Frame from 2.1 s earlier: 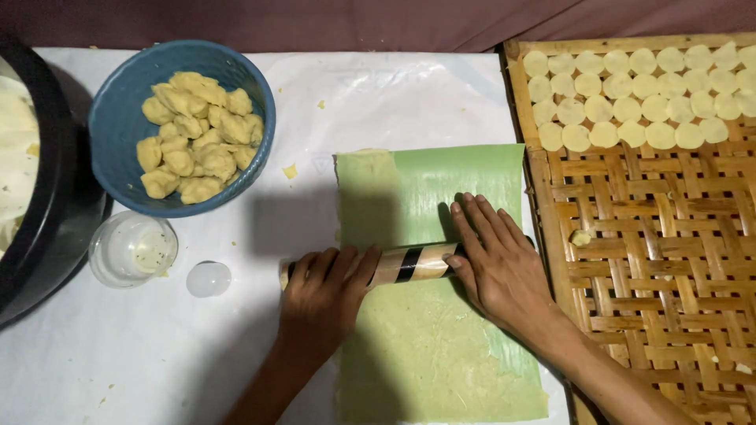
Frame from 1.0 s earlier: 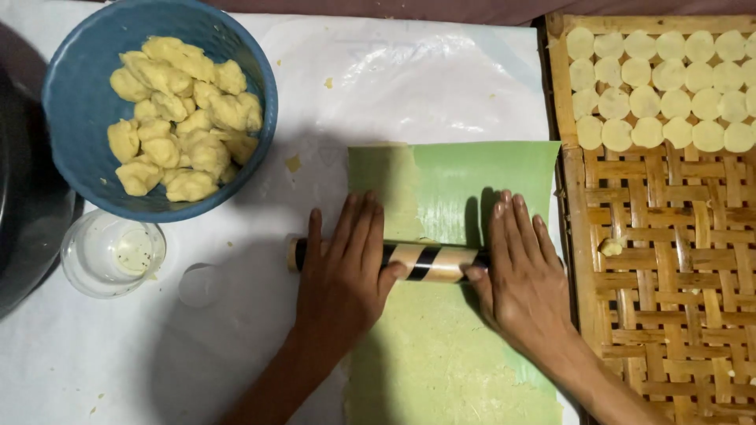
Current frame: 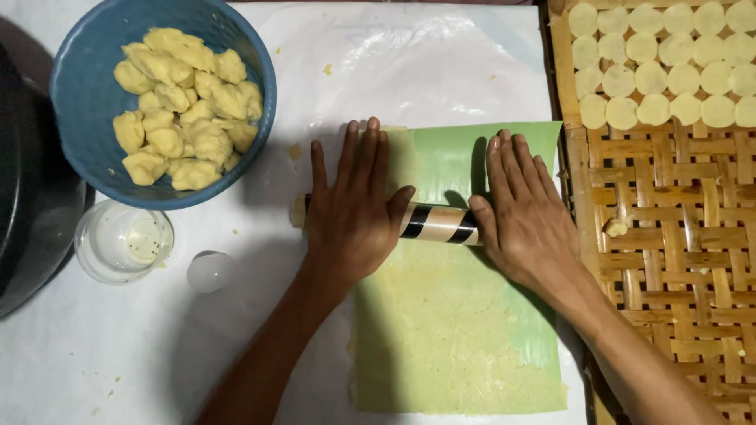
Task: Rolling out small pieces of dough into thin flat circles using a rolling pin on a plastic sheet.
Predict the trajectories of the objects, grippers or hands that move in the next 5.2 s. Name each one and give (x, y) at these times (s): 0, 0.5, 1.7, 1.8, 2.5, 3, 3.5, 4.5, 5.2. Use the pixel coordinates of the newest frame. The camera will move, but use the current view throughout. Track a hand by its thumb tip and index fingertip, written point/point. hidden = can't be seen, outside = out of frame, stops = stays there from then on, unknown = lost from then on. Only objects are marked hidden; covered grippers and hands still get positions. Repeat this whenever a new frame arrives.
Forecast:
black-striped rolling pin: (428, 222) (428, 216) (416, 262) (419, 283) (417, 255) (415, 258) (434, 187) (372, 138) (358, 147)
small dough scrap: (615, 227) (615, 227) (615, 227) (615, 227) (615, 227) (615, 227) (615, 227) (617, 228) (446, 244)
left hand: (413, 186)/(385, 133) (419, 180)/(392, 129) (414, 248)/(387, 188) (422, 297)/(392, 235) (432, 238)/(396, 174) (416, 292)/(390, 234) (451, 143)/(418, 78) (353, 163)/(369, 153) (335, 166)/(353, 170)
right hand: (474, 198)/(493, 141) (471, 182)/(492, 127) (455, 256)/(469, 194) (452, 307)/(472, 249) (444, 248)/(462, 184) (440, 278)/(452, 218) (449, 149)/(459, 101) (607, 233)/(612, 217) (462, 279)/(455, 253)

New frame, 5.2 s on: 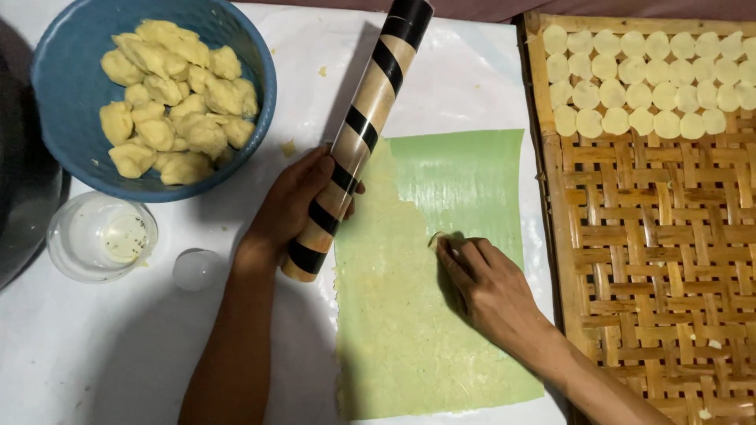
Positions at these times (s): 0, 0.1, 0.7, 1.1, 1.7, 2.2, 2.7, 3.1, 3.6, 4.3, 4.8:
black-striped rolling pin: (356, 142) (363, 142) (424, 258) (420, 255) (413, 250) (420, 251) (424, 255) (414, 208) (413, 202) (410, 166) (384, 134)
green plastic sheet with flattened dough: (433, 274) (433, 274) (433, 274) (433, 274) (433, 274) (433, 274) (433, 274) (433, 274) (433, 274) (442, 271) (433, 229)
left hand: (332, 159)/(348, 165) (338, 164)/(351, 165) (410, 277)/(408, 243) (416, 278)/(395, 225) (416, 266)/(382, 208) (420, 266)/(386, 203) (429, 296)/(414, 247) (428, 194)/(390, 143) (436, 191)/(397, 134) (387, 204)/(366, 164) (356, 172)/(373, 181)
right hand: (450, 276)/(444, 250) (441, 275)/(442, 251) (497, 256)/(504, 220) (466, 239)/(463, 192) (457, 243)/(468, 186) (464, 250)/(475, 192) (458, 272)/(468, 219) (437, 170)/(434, 121) (438, 166)/(440, 113) (570, 96)/(533, 101) (510, 113)/(522, 104)

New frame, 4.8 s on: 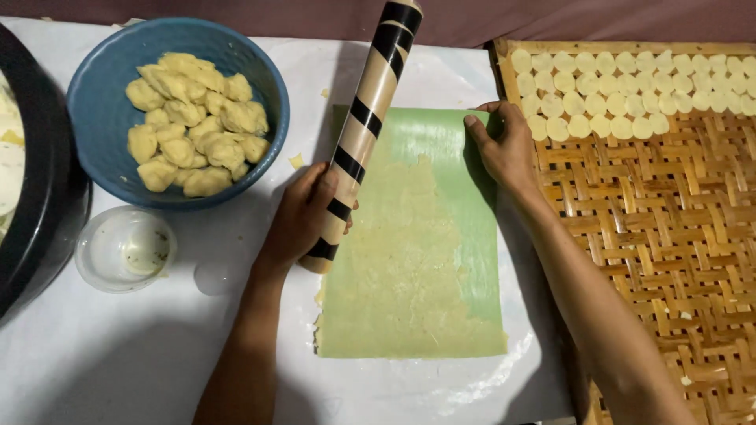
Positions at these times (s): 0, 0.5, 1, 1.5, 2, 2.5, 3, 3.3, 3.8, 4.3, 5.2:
black-striped rolling pin: (360, 136) (382, 179) (385, 197) (405, 241) (411, 234) (406, 235) (405, 236) (405, 236) (409, 237) (425, 265) (423, 220)
green plastic sheet with flattened dough: (411, 230) (404, 215) stops
left hand: (336, 169)/(352, 181) (375, 212)/(353, 185) (381, 189)/(346, 143) (389, 213)/(357, 170) (370, 203)/(334, 167) (376, 206)/(338, 170) (377, 207)/(335, 172) (376, 208)/(340, 172) (384, 221)/(349, 182) (429, 288)/(385, 242) (392, 225)/(377, 199)
right hand: (471, 121)/(480, 112) (405, 99)/(411, 63) (428, 166)/(429, 122) (443, 186)/(438, 161) (446, 278)/(444, 260) (471, 266)/(461, 247) (431, 268)/(424, 251) (429, 289)/(413, 252) (454, 267)/(453, 244) (452, 281)/(455, 232) (413, 359)/(401, 282)

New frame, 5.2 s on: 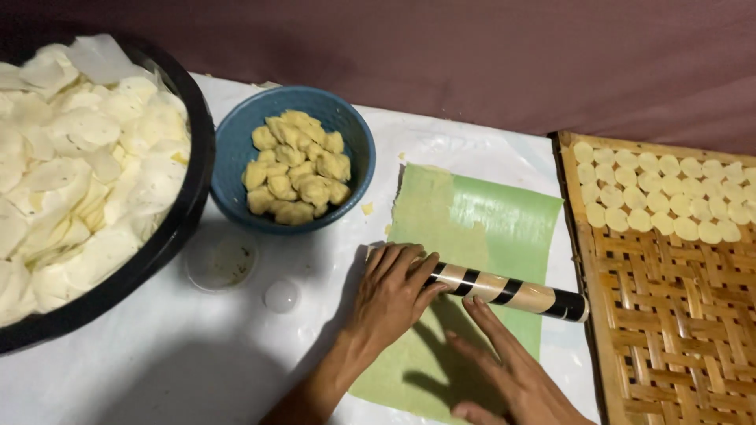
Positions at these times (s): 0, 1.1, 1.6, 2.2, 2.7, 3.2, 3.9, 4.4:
black-striped rolling pin: (475, 283) (484, 275) (491, 279) (471, 231) (518, 261) (548, 265) (548, 265) (556, 270)
larger dough lump: hidden hidden (452, 191) (620, 287) (591, 312) (592, 323) (567, 324) hidden
left hand: (444, 283)/(435, 257) (430, 286)/(443, 262) (449, 272)/(443, 257) (445, 250)/(425, 229) (509, 279)/(489, 235) (536, 315)/(548, 304) (545, 313)/(542, 311) (510, 309)/(506, 302)
right hand: (451, 414)/(447, 336) (291, 167)/(303, 155) (433, 195)/(427, 184) (600, 287)/(587, 274) (564, 309)/(555, 302) (571, 314)/(557, 308) (557, 311)/(538, 318) (530, 295)/(555, 291)

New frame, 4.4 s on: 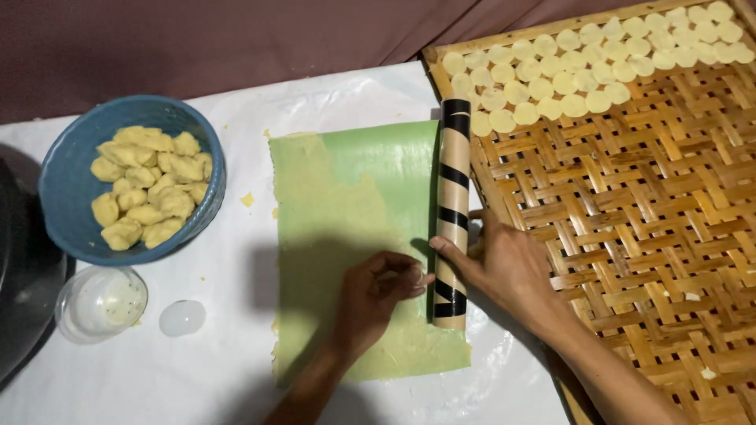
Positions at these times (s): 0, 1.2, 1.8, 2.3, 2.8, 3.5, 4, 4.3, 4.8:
black-striped rolling pin: (452, 214) (451, 218) (392, 207) (345, 289) (353, 295) (349, 288) (354, 285) (360, 301) (350, 275)
larger dough lump: hidden hidden (531, 201) (528, 217) stops
left hand: (420, 271)/(419, 262) (442, 270)/(433, 252) (352, 282)/(339, 250) (362, 305)/(348, 270) (369, 328)/(354, 282) (375, 316)/(349, 267) (373, 294)/(349, 247) (384, 334)/(355, 281) (359, 268)/(329, 226)
right hand: (437, 248)/(471, 230) (449, 250)/(476, 245) (521, 214)/(522, 183) (400, 267)/(396, 223) (410, 295)/(411, 242) (385, 258)/(391, 212) (384, 241)/(383, 196) (395, 288)/(394, 235) (378, 240)/(384, 186)

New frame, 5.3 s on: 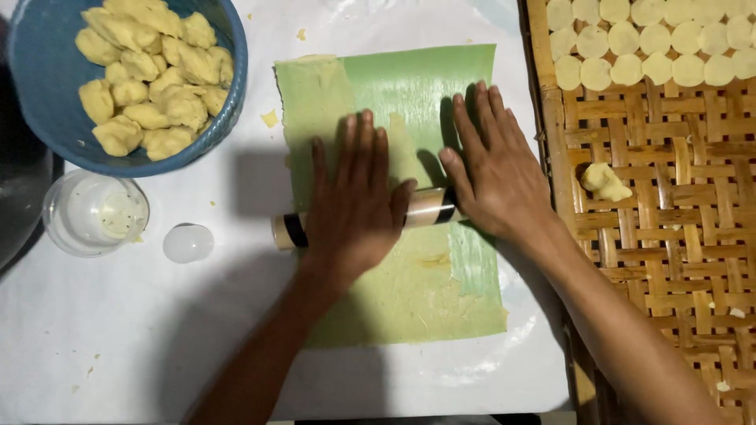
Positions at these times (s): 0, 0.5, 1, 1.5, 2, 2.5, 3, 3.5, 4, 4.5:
black-striped rolling pin: (406, 211) (420, 257) (421, 263) (432, 258) (441, 289) (447, 232) (453, 245) (470, 216) (432, 287) (411, 212)
left hand: (413, 181)/(382, 130) (397, 268)/(413, 229) (434, 258)/(429, 203) (456, 256)/(450, 179) (399, 284)/(425, 262) (467, 207)/(468, 153) (470, 218)/(466, 154) (516, 175)/(508, 88) (397, 294)/(396, 259) (393, 167)/(358, 104)
right hand: (443, 153)/(457, 95) (460, 277)/(487, 209) (462, 299)/(499, 248) (482, 185)/(509, 134) (467, 181)/(466, 126) (475, 265)/(514, 217) (441, 308)/(476, 254) (486, 253)/(518, 200) (472, 313)/(477, 268) (443, 167)/(459, 106)

